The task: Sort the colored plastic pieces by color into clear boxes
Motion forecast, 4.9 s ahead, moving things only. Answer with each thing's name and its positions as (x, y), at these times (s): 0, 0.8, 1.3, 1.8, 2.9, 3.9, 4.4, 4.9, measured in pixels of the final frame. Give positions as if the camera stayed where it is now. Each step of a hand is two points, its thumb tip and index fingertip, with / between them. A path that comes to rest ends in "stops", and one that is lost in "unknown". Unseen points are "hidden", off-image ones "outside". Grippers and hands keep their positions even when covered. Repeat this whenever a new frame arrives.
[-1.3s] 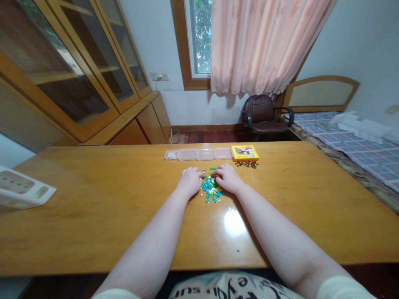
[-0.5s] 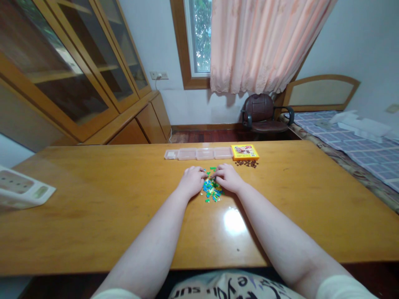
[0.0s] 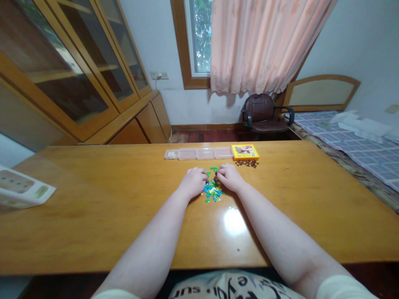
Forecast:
left hand: (204, 180)/(210, 183) (202, 177)/(207, 178) (196, 179)/(197, 180) (196, 179)/(199, 180) (197, 178)/(201, 175) stops
right hand: (217, 174)/(217, 181) (215, 175)/(218, 182) (215, 174)/(214, 178) (214, 177)/(209, 176) stops

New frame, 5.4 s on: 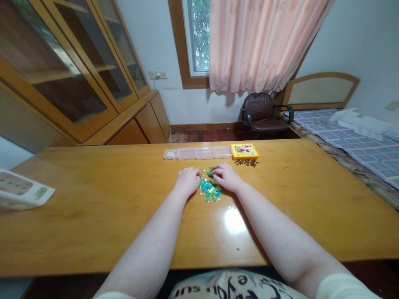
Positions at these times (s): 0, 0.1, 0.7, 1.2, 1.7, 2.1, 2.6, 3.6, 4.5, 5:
left hand: (198, 176)/(200, 176) (197, 176)/(200, 176) (198, 177)/(201, 171) (200, 179)/(204, 173) (198, 176)/(201, 168) (202, 179)/(204, 170) (197, 178)/(200, 177) (199, 180)/(205, 174) (202, 184)/(204, 185) (205, 188)/(212, 180)
right hand: (212, 176)/(209, 176) (212, 178)/(208, 177) (214, 173)/(211, 171) (209, 183)/(206, 173) (209, 184)/(205, 175) (214, 173)/(213, 167) (213, 174)/(211, 169) (213, 180)/(207, 177) (213, 173)/(215, 180) (216, 171)/(217, 179)

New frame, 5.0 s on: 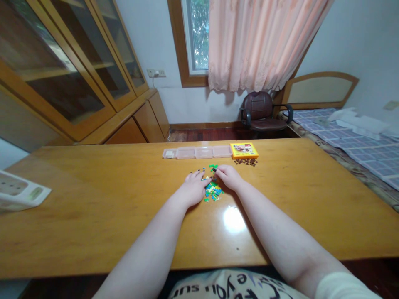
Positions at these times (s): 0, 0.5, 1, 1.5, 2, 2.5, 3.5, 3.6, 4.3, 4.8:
left hand: (204, 188)/(211, 180) (202, 184)/(208, 179) (196, 181)/(200, 175) (198, 184)/(204, 179) (203, 185)/(211, 179) (202, 185)/(208, 178) (202, 185)/(205, 181) (202, 184)/(204, 179) (210, 185)/(212, 178) (205, 180)/(209, 175)

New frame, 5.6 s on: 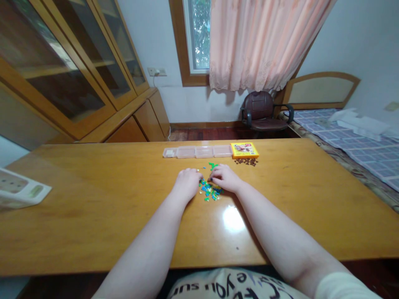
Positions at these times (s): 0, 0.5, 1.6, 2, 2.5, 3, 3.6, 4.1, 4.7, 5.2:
left hand: (199, 180)/(203, 180) (197, 180)/(199, 181) (196, 181)/(195, 185) (199, 182)/(202, 184) (201, 183)/(206, 181) (198, 182)/(202, 179) (198, 180)/(203, 177) (201, 183)/(206, 187) (202, 184)/(204, 190) (201, 183)/(205, 185)
right hand: (212, 179)/(209, 182) (209, 184)/(207, 184) (210, 181)/(205, 180) (211, 178)/(209, 177) (209, 184)/(206, 184) (209, 181)/(205, 178) (213, 175)/(216, 181) (212, 179)/(216, 186) stops

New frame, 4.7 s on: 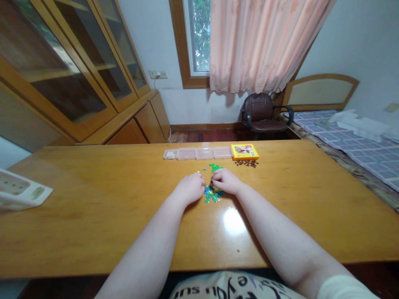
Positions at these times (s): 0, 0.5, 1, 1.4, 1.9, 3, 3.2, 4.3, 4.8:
left hand: (203, 185)/(204, 191) (202, 185)/(205, 187) (202, 184)/(207, 187) (202, 184)/(208, 185) (203, 185)/(211, 181) (201, 183)/(204, 183) (203, 185)/(209, 184) (198, 182)/(200, 183) (206, 191)/(214, 190)
right hand: (212, 182)/(216, 189) (212, 179)/(216, 186) (212, 180)/(217, 187) (215, 173)/(216, 180) (215, 174)/(217, 182) (213, 178)/(217, 185) (214, 176)/(218, 184) (215, 173)/(219, 181) (216, 184)/(219, 190)

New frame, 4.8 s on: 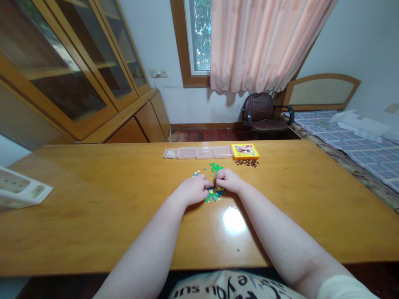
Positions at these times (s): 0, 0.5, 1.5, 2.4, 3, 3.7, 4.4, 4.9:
left hand: (207, 191)/(214, 190) (203, 188)/(207, 190) (209, 189)/(212, 190) (207, 184)/(208, 186) (203, 179)/(206, 179) (203, 174)/(206, 173) stops
right hand: (216, 183)/(219, 189) (215, 182)/(217, 188) (216, 177)/(221, 183) (215, 175)/(219, 183) (215, 179)/(208, 179) (207, 184)/(204, 171) (209, 174)/(207, 164) (209, 174)/(207, 164)

